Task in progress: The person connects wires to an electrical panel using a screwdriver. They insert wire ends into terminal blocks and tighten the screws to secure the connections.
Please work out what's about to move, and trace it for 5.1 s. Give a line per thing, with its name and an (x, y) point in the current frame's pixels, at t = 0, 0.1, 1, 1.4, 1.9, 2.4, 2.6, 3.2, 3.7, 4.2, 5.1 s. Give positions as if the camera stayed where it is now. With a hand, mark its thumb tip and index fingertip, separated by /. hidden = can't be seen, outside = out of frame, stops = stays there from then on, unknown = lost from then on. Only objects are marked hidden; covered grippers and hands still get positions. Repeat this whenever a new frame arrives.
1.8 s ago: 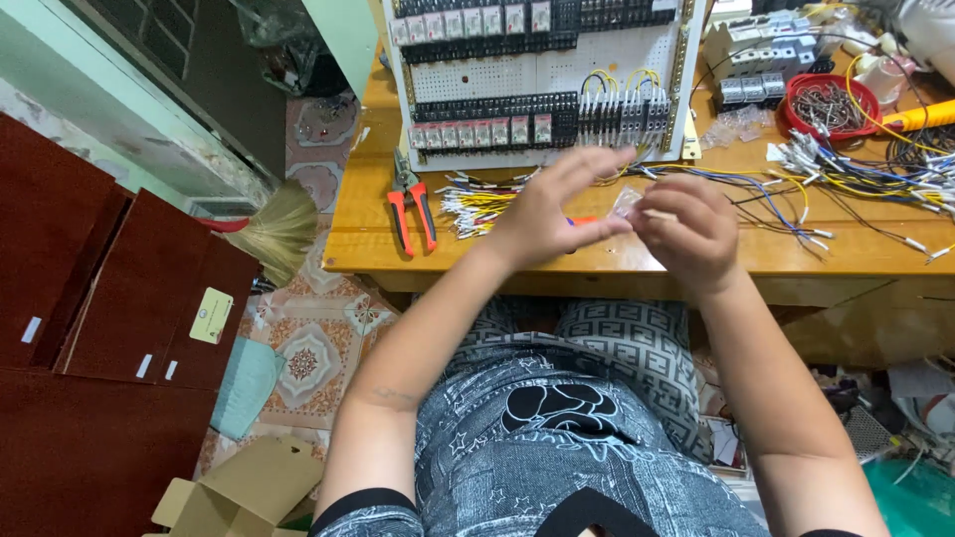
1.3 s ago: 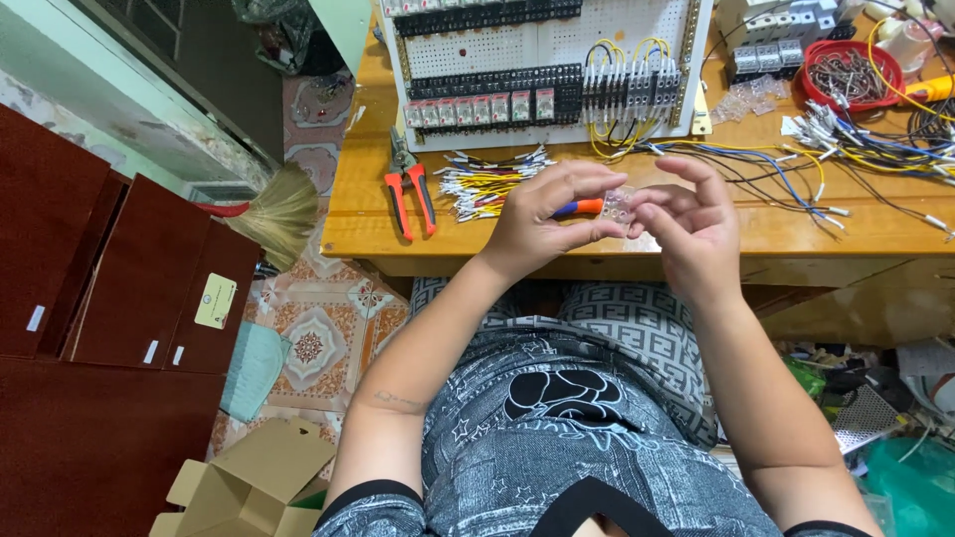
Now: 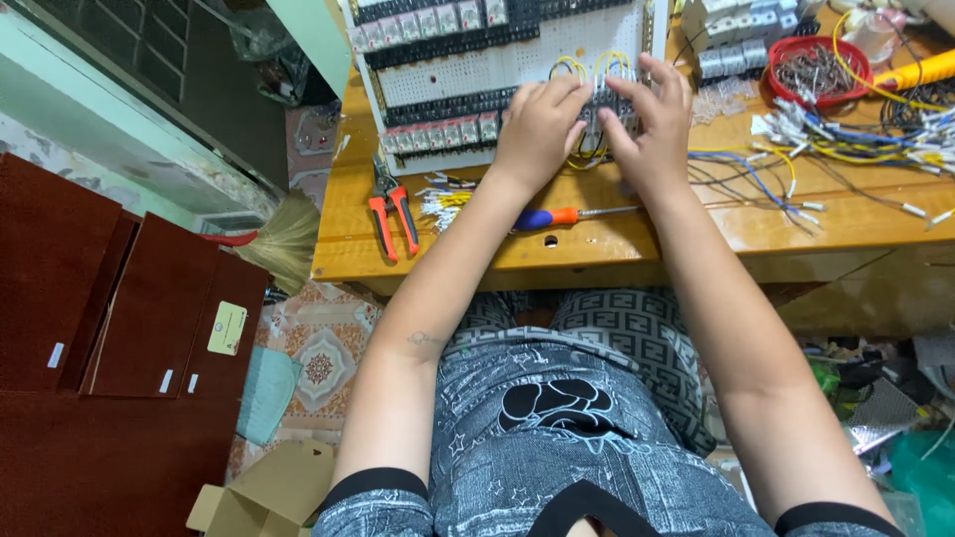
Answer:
small clear plastic terminal cover: (595, 98) (596, 98) hidden hidden (569, 99) (569, 99) (569, 99) (569, 99) (569, 99) (569, 99) hidden
small clear plastic terminal cover: hidden hidden hidden (694, 114) (588, 162) (584, 164) (588, 161) (593, 159) (590, 159) (592, 156) (584, 96)
left hand: (582, 125)/(591, 87) (582, 122)/(587, 86) (573, 139)/(585, 81) (591, 157)/(596, 114) (579, 158)/(574, 134) (571, 153)/(567, 136) (590, 176)/(576, 134) (587, 170)/(588, 128) (591, 173)/(592, 129) (592, 173)/(587, 149) (570, 121)/(553, 86)
right hand: (603, 109)/(606, 81) (597, 108)/(601, 83) (698, 97)/(708, 78) (701, 100)/(702, 98) (581, 170)/(594, 159) (598, 163)/(606, 128) (599, 163)/(613, 124) (607, 148)/(615, 116) (602, 159)/(612, 118) (599, 168)/(613, 106) (596, 89)/(586, 74)

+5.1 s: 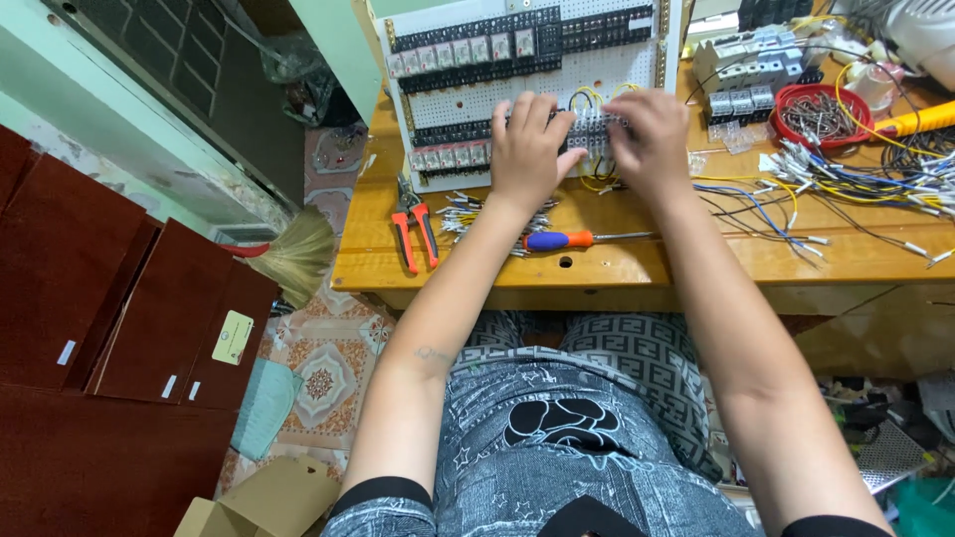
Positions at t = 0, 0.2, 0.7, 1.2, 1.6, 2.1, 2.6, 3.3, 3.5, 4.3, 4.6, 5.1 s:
blue and orange screwdriver: (585, 239) (585, 239) (585, 239) (585, 239) (585, 239) (585, 239) (585, 239) (585, 239) (585, 239) (524, 192) (531, 181) (543, 170)
left hand: (585, 152)/(571, 120) (581, 151)/(569, 123) (580, 154)/(572, 121) (577, 150)/(572, 122) (576, 151)/(576, 118) (580, 141)/(577, 117) (577, 164)/(577, 117) (498, 167)/(501, 131) (498, 164)/(492, 129) (514, 214)/(509, 194) (527, 202)/(523, 181) (573, 172)/(583, 161)
right hand: (612, 124)/(603, 110) (596, 134)/(591, 118) (586, 137)/(590, 117) (581, 139)/(590, 120) (579, 138)/(589, 121) (576, 142)/(587, 123) (583, 139)/(588, 120) (589, 147)/(593, 126) (585, 143)/(589, 120) (572, 174)/(573, 124) (563, 159)/(571, 123) (578, 133)/(565, 120)

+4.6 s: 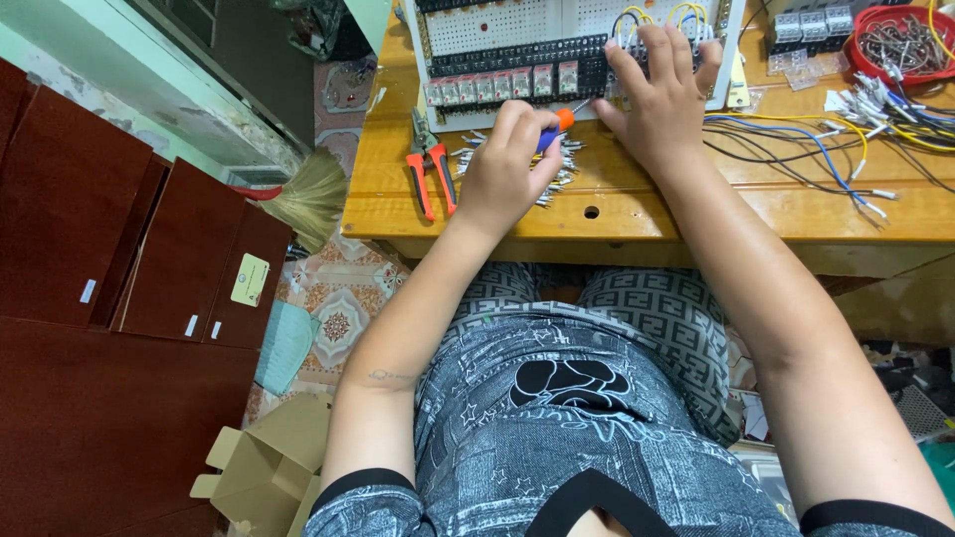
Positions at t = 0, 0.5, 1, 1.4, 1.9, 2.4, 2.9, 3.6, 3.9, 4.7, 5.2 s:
blue and orange screwdriver: (561, 121) (577, 108) (593, 95) (588, 101) (593, 104) (588, 107) (583, 111) (583, 107) (583, 106) (593, 136) (581, 115)
left hand: (555, 145)/(552, 121) (612, 110)/(626, 96) (617, 112)/(595, 103) (619, 131)/(620, 71) (601, 121)/(606, 111) (620, 127)/(587, 123) (587, 115)/(567, 117) (602, 125)/(601, 128) (620, 137)/(609, 82) (600, 153)/(641, 102) (609, 136)/(587, 119)
right hand: (598, 96)/(611, 51) (618, 64)/(605, 47) (620, 76)/(614, 43) (616, 73)/(608, 48) (624, 69)/(611, 48) (607, 79)/(611, 45) (595, 92)/(614, 47) (622, 64)/(613, 43) (613, 80)/(612, 45) (596, 77)/(589, 34) (612, 84)/(595, 40)

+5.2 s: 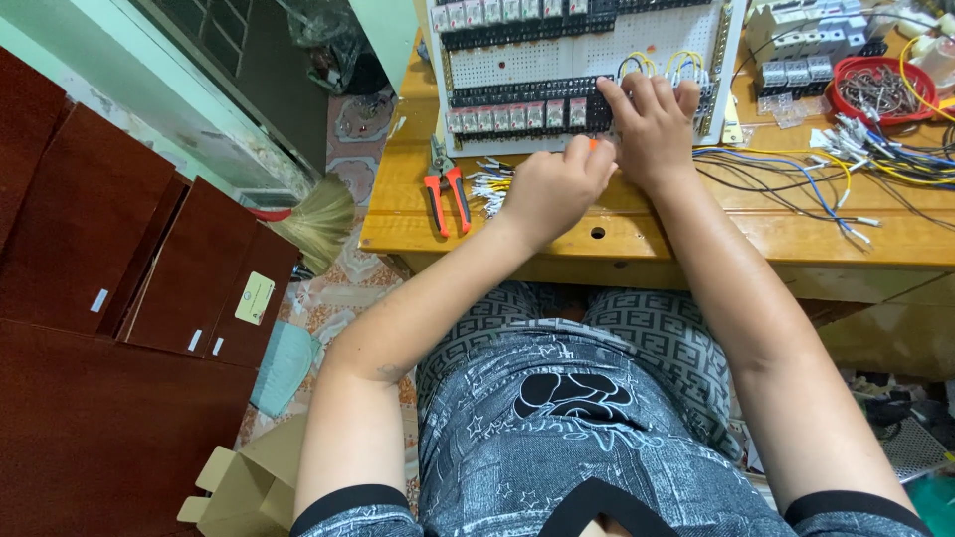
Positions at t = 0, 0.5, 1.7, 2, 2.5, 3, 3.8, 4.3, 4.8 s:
blue and orange screwdriver: (592, 145) (574, 147) (586, 141) (584, 142) (581, 143) (580, 145) (578, 147) (575, 148) (571, 149)
left hand: (617, 164)/(598, 148) (575, 159)/(565, 154) (607, 150)/(596, 142) (612, 153)/(611, 148) (584, 169)/(578, 157) (564, 170)/(568, 156) (571, 172)/(596, 150) (601, 165)/(582, 114) (589, 166)/(566, 160)
right hand: (618, 120)/(604, 82) (598, 136)/(603, 84) (617, 116)/(600, 80) (612, 112)/(600, 80) (596, 135)/(602, 83) (587, 129)/(603, 82) (587, 129)/(599, 82) (589, 114)/(599, 81) (588, 132)/(600, 81)

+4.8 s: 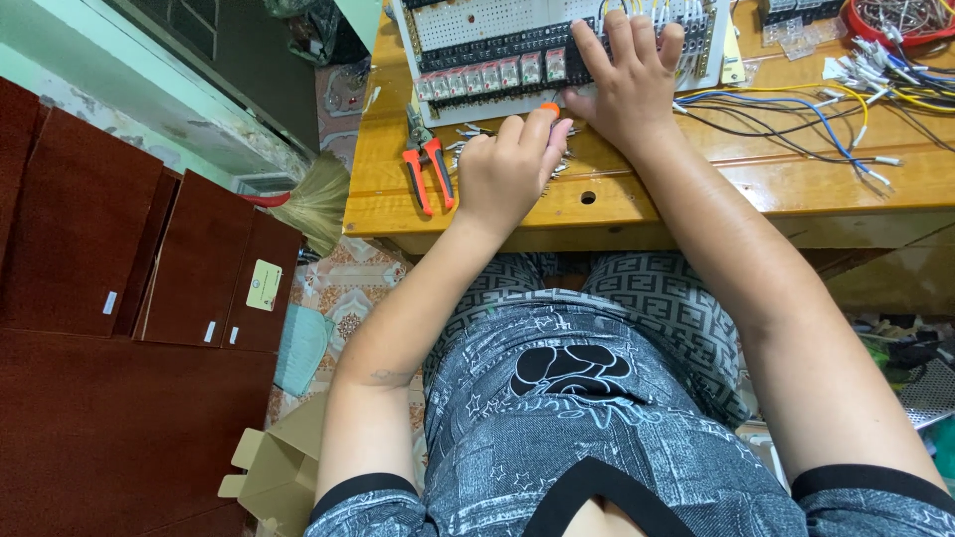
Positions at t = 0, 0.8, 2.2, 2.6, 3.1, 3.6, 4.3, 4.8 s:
left hand: (571, 126)/(545, 121) (569, 111)/(560, 116) (575, 104)/(550, 88) (592, 112)/(562, 50) (544, 98)/(526, 108) (557, 117)/(566, 100) (546, 129)/(582, 87) (578, 105)/(533, 87)
right hand: (575, 84)/(582, 25) (561, 79)/(566, 29) (563, 63)/(564, 28) (559, 67)/(565, 28) (559, 72)/(565, 31) (576, 62)/(565, 27) (574, 66)/(566, 28) (545, 111)/(571, 22)

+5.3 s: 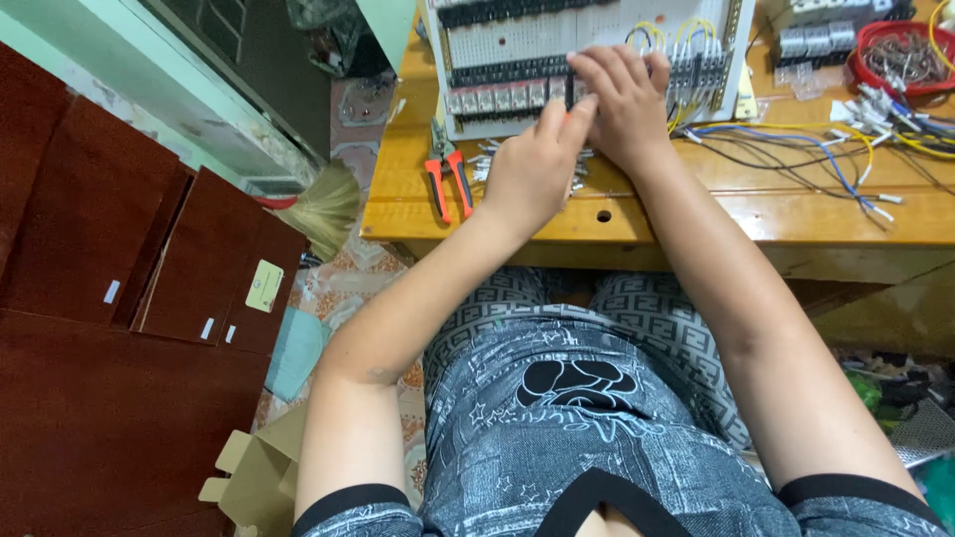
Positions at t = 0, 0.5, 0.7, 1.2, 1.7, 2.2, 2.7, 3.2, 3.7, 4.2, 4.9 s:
blue and orange screwdriver: (567, 113) (567, 122) (553, 118) (547, 124) (551, 122) (555, 120) (559, 119) (543, 123) (554, 121) hidden hidden
left hand: (565, 146)/(589, 100) (590, 128)/(550, 134) (564, 120)/(542, 120) (557, 129)/(534, 137) (544, 143)/(543, 134) (554, 144)/(553, 141) (558, 140)/(566, 133) (552, 152)/(577, 102) (558, 138)/(550, 108) (582, 128)/(562, 121) (594, 123)/(559, 117)
right hand: (584, 88)/(572, 60) (591, 99)/(577, 65) (566, 111)/(581, 51) (560, 117)/(580, 51) (557, 112)/(579, 54) (569, 100)/(579, 50) (581, 93)/(577, 48) (574, 96)/(581, 52) (567, 112)/(582, 50) (571, 97)/(580, 51) (590, 95)/(581, 52)

